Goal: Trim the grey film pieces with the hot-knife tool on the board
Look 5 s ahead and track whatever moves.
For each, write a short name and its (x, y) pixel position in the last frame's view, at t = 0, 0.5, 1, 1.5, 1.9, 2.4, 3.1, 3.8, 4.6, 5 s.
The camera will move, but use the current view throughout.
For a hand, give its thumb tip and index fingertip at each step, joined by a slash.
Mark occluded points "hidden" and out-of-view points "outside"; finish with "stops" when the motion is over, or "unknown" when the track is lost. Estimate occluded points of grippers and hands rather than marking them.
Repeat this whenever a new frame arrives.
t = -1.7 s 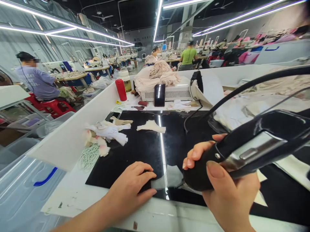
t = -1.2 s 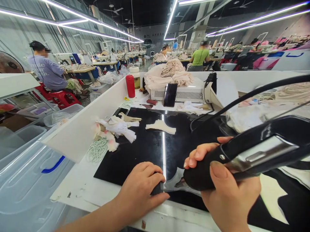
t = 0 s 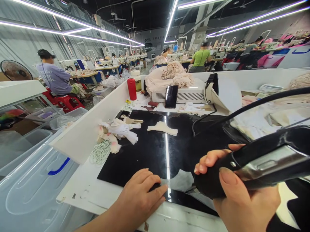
black hot-knife tool: (259, 162) (258, 162) (232, 153) (224, 154) (230, 150) (233, 150) (231, 149) (231, 151) (269, 150) (282, 150)
grey translucent film piece: (183, 182) (182, 181) (177, 186) (175, 187) (177, 184) (179, 186) (181, 189) (181, 186) (191, 185) (190, 185)
left hand: (164, 194)/(167, 187) (165, 193)/(167, 185) (165, 194)/(166, 186) (166, 195)/(166, 184) (164, 195)/(166, 184) (168, 200)/(168, 186) (173, 203)/(172, 189) (169, 196)/(170, 191) (173, 193)/(175, 187) (175, 190)/(176, 191)
right hand: (217, 162)/(230, 151) (218, 162)/(230, 151) (197, 154)/(208, 144) (192, 154)/(202, 144) (193, 155)/(204, 144) (193, 154)/(204, 143) (194, 153)/(204, 143) (194, 155)/(203, 142) (228, 149)/(239, 138) (237, 151)/(245, 142)

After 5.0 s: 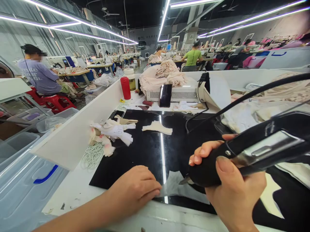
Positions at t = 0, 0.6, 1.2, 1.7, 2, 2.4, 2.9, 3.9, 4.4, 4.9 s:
black hot-knife tool: (252, 148) (231, 144) (221, 144) (222, 150) (215, 157) (235, 149) (250, 140) (228, 139) (228, 142) (231, 147)
grey translucent film piece: (175, 184) (175, 186) (173, 184) (171, 188) (165, 190) (171, 181) (164, 169) (164, 171) stops
left hand: (160, 190)/(162, 191) (161, 199)/(174, 175) (158, 201)/(173, 175) (159, 203)/(175, 176) (158, 203)/(175, 176) (157, 194)/(166, 177) (155, 156)/(161, 155) (164, 201)/(173, 168) (164, 197)/(173, 167) (165, 195)/(172, 171)
right hand: (214, 151)/(223, 141) (194, 147)/(206, 137) (189, 146)/(199, 138) (188, 156)/(196, 143) (182, 163)/(189, 148) (201, 150)/(212, 138) (210, 143)/(220, 134) (190, 143)/(205, 135) (190, 147)/(202, 137) (193, 152)/(202, 140)

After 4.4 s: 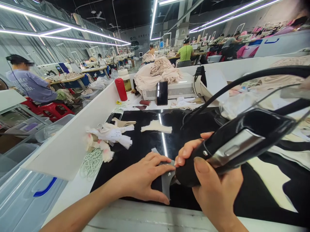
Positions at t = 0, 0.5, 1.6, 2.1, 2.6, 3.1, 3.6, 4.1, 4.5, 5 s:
black hot-knife tool: (233, 146) (238, 152) (250, 150) (250, 151) (251, 150) (250, 151) (249, 152) (248, 154) (246, 156) (265, 146)
grey translucent film piece: (167, 177) (168, 176) (181, 184) (181, 179) (180, 177) (180, 177) (181, 177) (181, 175) (182, 175) (185, 174)
left hand: (168, 206)/(175, 170) (169, 204)/(175, 175) (177, 204)/(183, 182) (173, 197)/(179, 177) (171, 193)/(179, 180) (172, 199)/(180, 184) (174, 201)/(183, 184) (176, 198)/(185, 181) (177, 197)/(186, 180) (175, 198)/(182, 182)
right hand: (191, 153)/(203, 140) (194, 160)/(204, 144) (209, 157)/(220, 142) (213, 158)/(222, 143) (210, 153)/(221, 143) (208, 154)/(219, 141) (208, 156)/(220, 144) unknown

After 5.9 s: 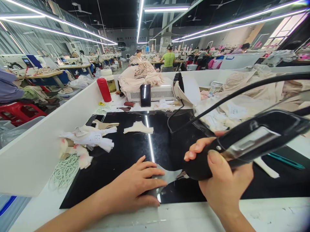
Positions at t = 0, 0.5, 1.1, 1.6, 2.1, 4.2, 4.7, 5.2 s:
black hot-knife tool: (245, 143) (244, 144) (255, 144) (262, 137) outside stops
grey translucent film piece: (166, 177) (167, 176) (167, 176) (163, 179) (161, 181) (128, 121) (139, 127) (139, 127)
right hand: (204, 146)/(215, 136) (207, 145)/(217, 136) (212, 145)/(227, 135) (207, 143)/(218, 139) (172, 175)/(167, 161) unknown

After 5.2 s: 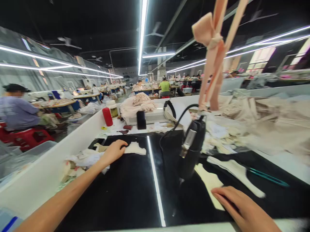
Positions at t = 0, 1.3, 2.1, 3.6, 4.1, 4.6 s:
grey translucent film piece: (211, 182) (214, 183) (250, 164) (170, 214) (169, 211) (161, 218)
left hand: (124, 148)/(127, 145) (214, 208)/(210, 193) (213, 208)/(212, 192) (163, 202)/(158, 204) (159, 200)/(155, 201) (161, 200)/(155, 199)
right hand: (215, 199)/(212, 196) (225, 191)/(221, 198) (287, 151)/(259, 155) unknown

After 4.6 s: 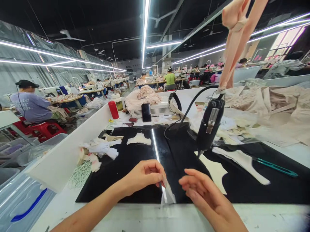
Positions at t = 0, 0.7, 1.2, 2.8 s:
grey translucent film piece: (167, 193) (161, 180) stops
long translucent film piece: hidden hidden (228, 153) (240, 163)
left hand: (166, 179)/(161, 179) (154, 178)/(156, 179) (152, 176)/(158, 175) (151, 174)/(158, 176)

